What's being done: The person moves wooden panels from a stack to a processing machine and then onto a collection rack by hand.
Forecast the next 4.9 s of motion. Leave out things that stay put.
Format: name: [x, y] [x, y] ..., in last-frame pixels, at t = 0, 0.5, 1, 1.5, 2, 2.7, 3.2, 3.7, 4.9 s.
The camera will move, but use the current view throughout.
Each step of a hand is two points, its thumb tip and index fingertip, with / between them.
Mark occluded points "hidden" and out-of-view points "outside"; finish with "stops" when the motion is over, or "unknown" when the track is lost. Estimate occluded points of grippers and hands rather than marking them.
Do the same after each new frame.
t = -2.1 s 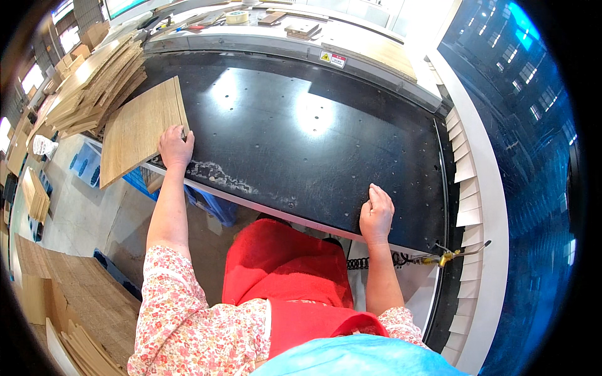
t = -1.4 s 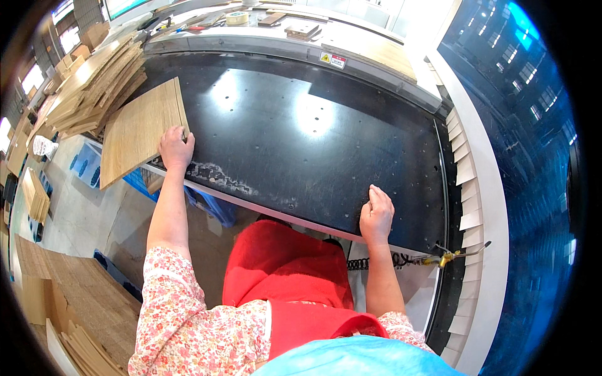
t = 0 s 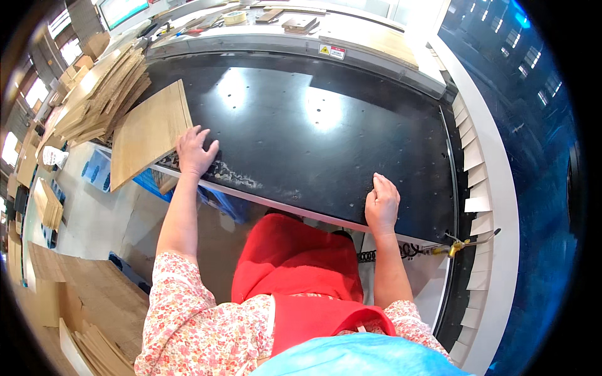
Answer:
light oak panel with drilled holes: hidden hidden [362, 102] [351, 98] [322, 131] [304, 110] [329, 135] [340, 127] hidden
left hand: [212, 143]/[204, 131] [246, 151]/[234, 136] [274, 154]/[263, 136] [277, 152]/[268, 138] [298, 229]/[292, 218] [288, 89]/[285, 85] [326, 78]/[319, 67] [265, 163]/[288, 153] [99, 349]/[94, 340]
right hand: [374, 190]/[375, 177] [370, 190]/[371, 177] [369, 181]/[371, 170] [394, 122]/[401, 122] [384, 162]/[388, 161] [310, 175]/[331, 152] [320, 202]/[282, 197] [412, 143]/[422, 129] [219, 153]/[214, 138]

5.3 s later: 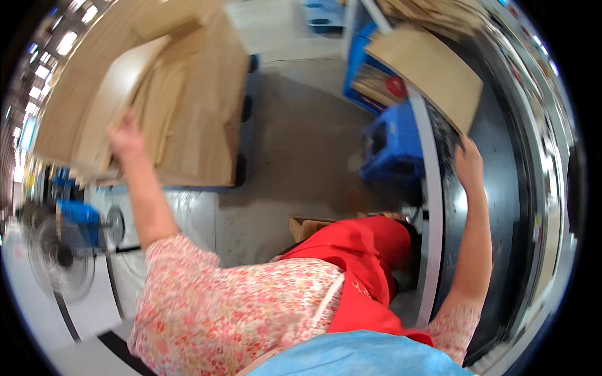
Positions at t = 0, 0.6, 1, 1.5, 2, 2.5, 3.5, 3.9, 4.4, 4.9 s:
grooved light oak panel: [435, 73] [440, 85] [468, 160] [483, 261] [476, 305] [486, 335] [493, 339] [492, 340] [493, 334] [490, 331]
left hand: [125, 113]/[128, 108] [280, 64]/[284, 66] [436, 122]/[442, 113] [454, 262]/[465, 252] [448, 266]/[469, 250] [466, 300]/[478, 296] [475, 324]/[483, 315] [474, 324]/[482, 315] [468, 321]/[482, 312] [468, 225]/[476, 208]
right hand: [463, 150]/[465, 139] [448, 141]/[457, 137] [474, 225]/[476, 227] [455, 281]/[461, 285] [433, 316]/[441, 320] [448, 344]/[450, 348] [458, 347]/[458, 352] [458, 347]/[457, 351] [459, 348]/[456, 351] [462, 349]/[462, 349]

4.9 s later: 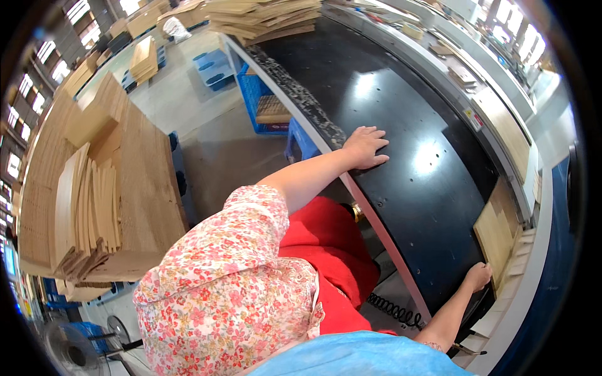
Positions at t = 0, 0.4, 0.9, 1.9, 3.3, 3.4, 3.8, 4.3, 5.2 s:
grooved light oak panel: [498, 228] [499, 242] [499, 242] [499, 242] hidden hidden hidden hidden hidden
left hand: [389, 161]/[389, 144] [382, 161]/[381, 146] [379, 158]/[376, 149] [279, 237]/[277, 238] [276, 243]/[272, 248] [276, 241]/[272, 247] [268, 232]/[266, 239] [263, 213]/[262, 215] [258, 208]/[261, 208]
right hand: [485, 265]/[487, 264] [471, 243]/[475, 240] [400, 167]/[405, 161] [399, 173]/[405, 168] [388, 195]/[386, 186] [390, 197]/[390, 188] [401, 199]/[405, 188] [395, 205]/[400, 196] [406, 219]/[412, 204]

